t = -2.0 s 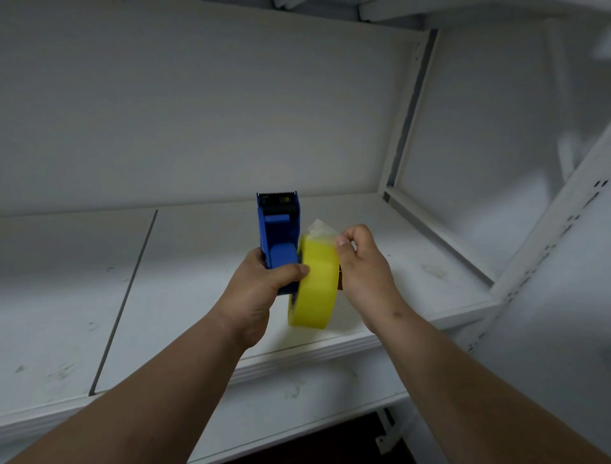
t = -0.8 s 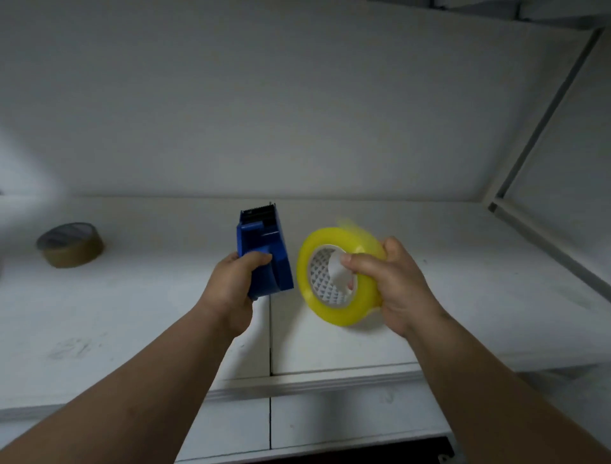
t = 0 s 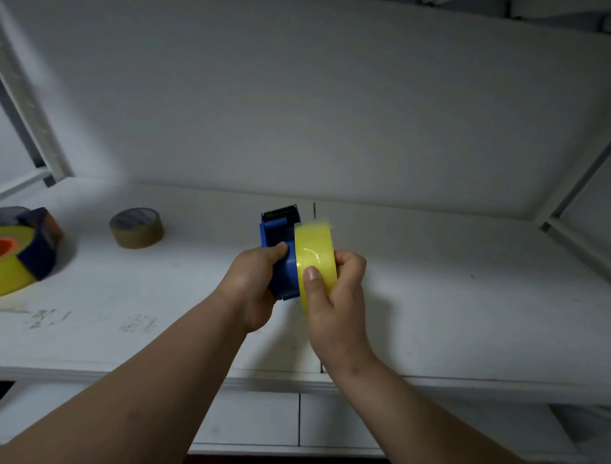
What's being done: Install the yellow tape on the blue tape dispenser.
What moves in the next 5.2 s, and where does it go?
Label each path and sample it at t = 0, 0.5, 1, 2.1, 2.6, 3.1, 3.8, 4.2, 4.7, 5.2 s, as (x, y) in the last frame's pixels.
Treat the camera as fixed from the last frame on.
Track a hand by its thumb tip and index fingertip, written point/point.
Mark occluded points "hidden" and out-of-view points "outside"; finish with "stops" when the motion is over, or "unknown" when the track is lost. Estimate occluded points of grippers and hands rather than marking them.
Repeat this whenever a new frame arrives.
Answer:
blue tape dispenser: (282, 249) (168, 232) (145, 229) outside outside outside outside outside outside outside
yellow tape roll with white core: (316, 263) (183, 259) (168, 259) outside outside outside outside outside outside outside
left hand: (286, 248)/(297, 248) (170, 227)/(188, 238) (151, 220)/(170, 242) outside/(27, 212) outside/(33, 214) outside/(12, 200) outside outside outside outside
right hand: (309, 266)/(325, 258) (183, 238)/(198, 240) (181, 230)/(186, 240) outside outside/(15, 204) outside outside outside outside (31, 201)/(34, 218)

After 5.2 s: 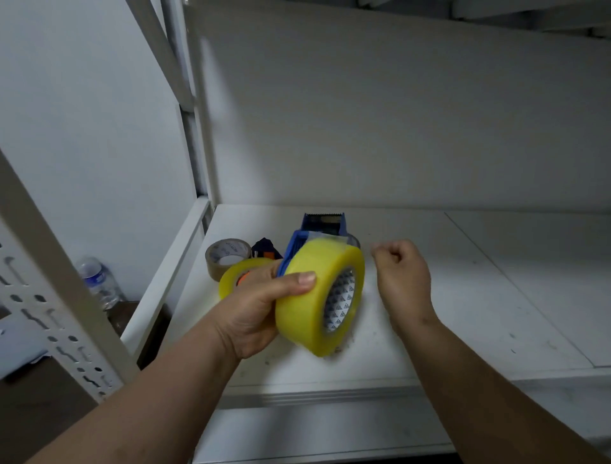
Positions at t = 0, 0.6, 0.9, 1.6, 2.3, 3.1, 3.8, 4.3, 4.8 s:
blue tape dispenser: (310, 236) (334, 236) (336, 236) (324, 242) (333, 254) (336, 247) (340, 248) (338, 243) (341, 241)
yellow tape roll with white core: (321, 296) (344, 284) (339, 286) (327, 299) (341, 311) (340, 304) (342, 306) (351, 301) (348, 303)
left hand: (320, 293)/(336, 269) (366, 288)/(350, 265) (352, 289)/(352, 268) (348, 279)/(332, 287) (357, 305)/(334, 294) (375, 325)/(330, 294) (366, 314)/(336, 289) (383, 312)/(339, 275) (375, 318)/(329, 296)
right hand: (377, 237)/(374, 252) (361, 257)/(353, 269) (352, 260)/(346, 267) (343, 260)/(352, 264) (393, 241)/(391, 259) (366, 235)/(391, 243) (370, 238)/(385, 259) (388, 245)/(400, 257) (378, 234)/(393, 239)

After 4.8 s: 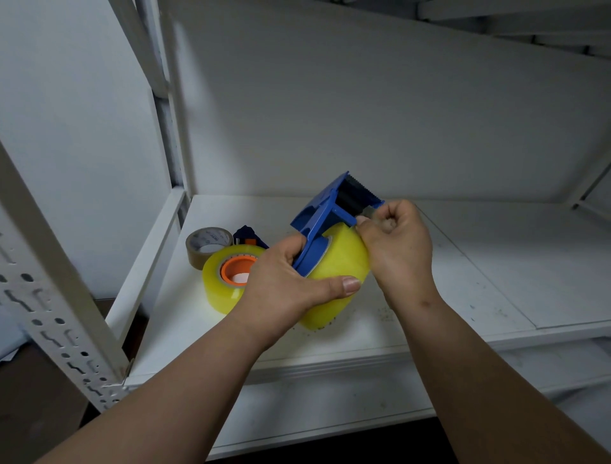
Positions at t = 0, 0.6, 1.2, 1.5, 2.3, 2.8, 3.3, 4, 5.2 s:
blue tape dispenser: (327, 218) (329, 220) (330, 219) (328, 222) (326, 220) (328, 229) (329, 235) (326, 225) (332, 226)
yellow tape roll with white core: (333, 276) (331, 275) (327, 271) (324, 271) (324, 267) (326, 277) (332, 284) (323, 278) (327, 272)
left hand: (358, 285)/(316, 269) (349, 278)/(337, 256) (340, 267)/(335, 252) (343, 264)/(325, 253) (344, 257)/(303, 267) (346, 270)/(316, 266) (344, 284)/(332, 267) (345, 245)/(312, 265) (336, 246)/(330, 251)
right hand: (358, 213)/(371, 217) (363, 210)/(367, 215) (365, 208)/(369, 213) (358, 210)/(359, 206) (360, 211)/(362, 221) (357, 215)/(362, 224) (359, 221)/(368, 228) (354, 208)/(362, 219) (369, 196)/(369, 201)

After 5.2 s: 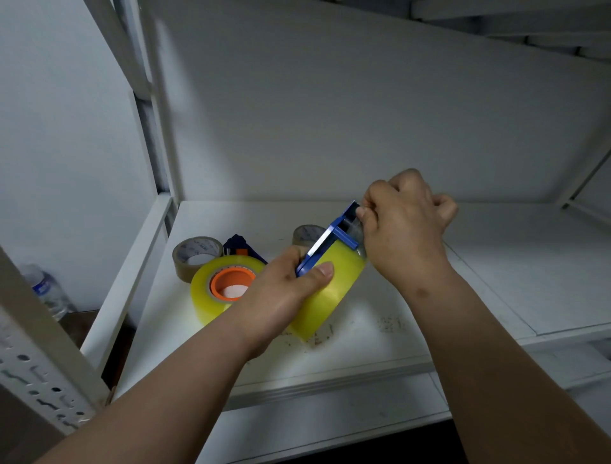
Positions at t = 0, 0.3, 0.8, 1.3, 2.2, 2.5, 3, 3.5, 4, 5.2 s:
blue tape dispenser: (330, 239) (336, 240) (349, 248) (357, 256) (358, 247) (360, 244) (356, 228) (358, 252) (339, 262) (329, 278)
yellow tape roll with white core: (326, 289) (327, 290) (329, 292) (323, 303) (328, 297) (330, 294) (337, 278) (339, 303) (328, 312) (321, 322)
left hand: (335, 262)/(327, 265) (327, 247)/(321, 274) (335, 246)/(329, 273) (335, 252)/(314, 284) (307, 249)/(330, 257) (304, 237)/(324, 246) (316, 233)/(337, 244) (345, 269)/(344, 271) (339, 274)/(326, 293) (323, 281)/(303, 311)
right hand: (368, 205)/(368, 211) (362, 206)/(361, 210) (369, 191)/(373, 200) (378, 184)/(381, 192) (401, 231)/(372, 243) (394, 238)/(369, 237) (379, 239)/(350, 242) (371, 240)/(355, 231) (351, 248)/(369, 210) (367, 197)/(369, 205)

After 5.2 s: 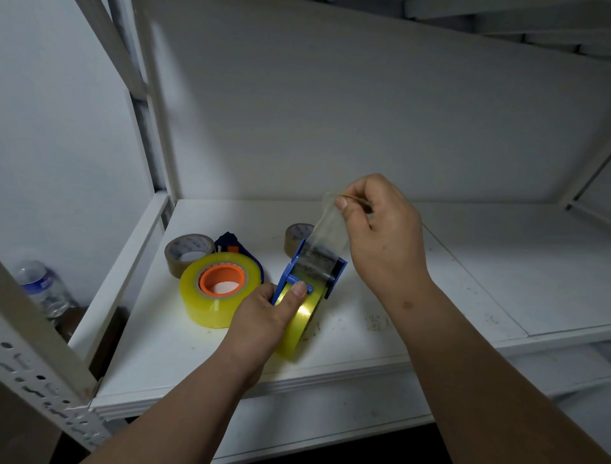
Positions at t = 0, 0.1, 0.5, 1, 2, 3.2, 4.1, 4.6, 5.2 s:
blue tape dispenser: (310, 275) (312, 273) (314, 281) (313, 289) (311, 313) (303, 307) (302, 300) (300, 300) (299, 291)
yellow tape roll with white core: (298, 318) (301, 318) (296, 324) (295, 329) (298, 351) (293, 344) (292, 339) (290, 340) (290, 330)
left hand: (303, 278)/(285, 307) (308, 287)/(298, 306) (303, 307)/(304, 300) (296, 326)/(303, 310) (297, 361)/(297, 332) (291, 352)/(297, 320) (291, 342)/(296, 313) (289, 344)/(297, 314) (290, 330)/(297, 305)
right hand: (343, 195)/(346, 202) (344, 187)/(346, 196) (353, 196)/(352, 202) (346, 226)/(344, 231) (339, 263)/(327, 249) (310, 243)/(278, 261) (346, 241)/(301, 260) (343, 232)/(302, 251) (347, 242)/(312, 263)

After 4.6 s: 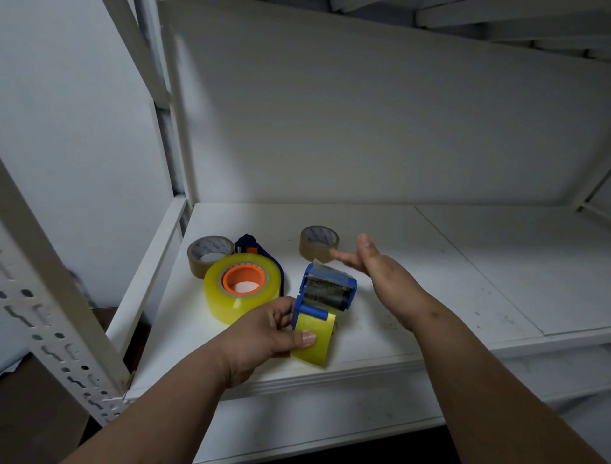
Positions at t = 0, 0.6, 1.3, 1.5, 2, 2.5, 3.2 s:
blue tape dispenser: (322, 298) (321, 289) (334, 274) (333, 267) (328, 260) (326, 250) (329, 244)
yellow tape roll with white core: (313, 336) (313, 326) (332, 314) (333, 307) (327, 292) (325, 276) (330, 269)
left hand: (313, 339)/(318, 311) (314, 326)/(318, 303) (300, 274)/(318, 289) (318, 280)/(308, 284) (319, 305)/(320, 266) (309, 321)/(301, 292) (262, 302)/(265, 274)
right hand: (366, 231)/(324, 250) (368, 241)/(332, 262) (345, 305)/(353, 288) (346, 299)/(355, 284) (341, 277)/(350, 263) (329, 302)/(319, 277) (326, 289)/(322, 269)

